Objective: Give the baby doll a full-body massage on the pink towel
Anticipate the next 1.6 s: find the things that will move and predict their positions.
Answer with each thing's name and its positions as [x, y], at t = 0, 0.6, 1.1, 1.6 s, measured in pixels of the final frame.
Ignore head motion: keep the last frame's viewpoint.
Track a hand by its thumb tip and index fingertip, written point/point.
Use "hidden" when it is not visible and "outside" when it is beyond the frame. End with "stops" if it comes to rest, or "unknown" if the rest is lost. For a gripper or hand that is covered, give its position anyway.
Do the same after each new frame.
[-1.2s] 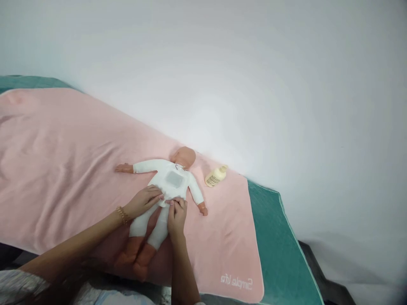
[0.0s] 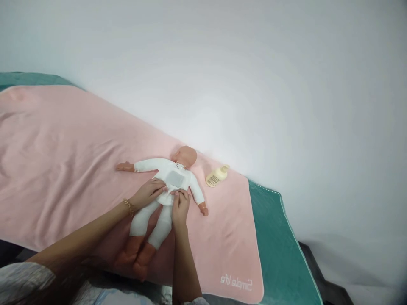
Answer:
left hand: [166, 187]/[167, 192] [171, 183]/[169, 188] [179, 173]/[181, 173] [179, 172]/[180, 169]
right hand: [178, 192]/[171, 192] [181, 185]/[173, 188] [183, 173]/[178, 174] [182, 172]/[179, 170]

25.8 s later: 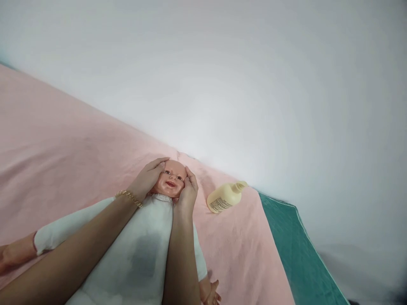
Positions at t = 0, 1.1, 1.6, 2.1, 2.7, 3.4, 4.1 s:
left hand: [168, 162]/[170, 160] [167, 162]/[170, 159] [161, 162]/[159, 154] [172, 188]/[167, 167] [168, 187]/[160, 163] [163, 182]/[159, 163] [167, 186]/[160, 163]
right hand: [185, 175]/[185, 167] [185, 174]/[186, 167] [188, 175]/[186, 167] [174, 194]/[190, 179] [172, 192]/[188, 177] [184, 189]/[189, 177] [177, 190]/[189, 177]

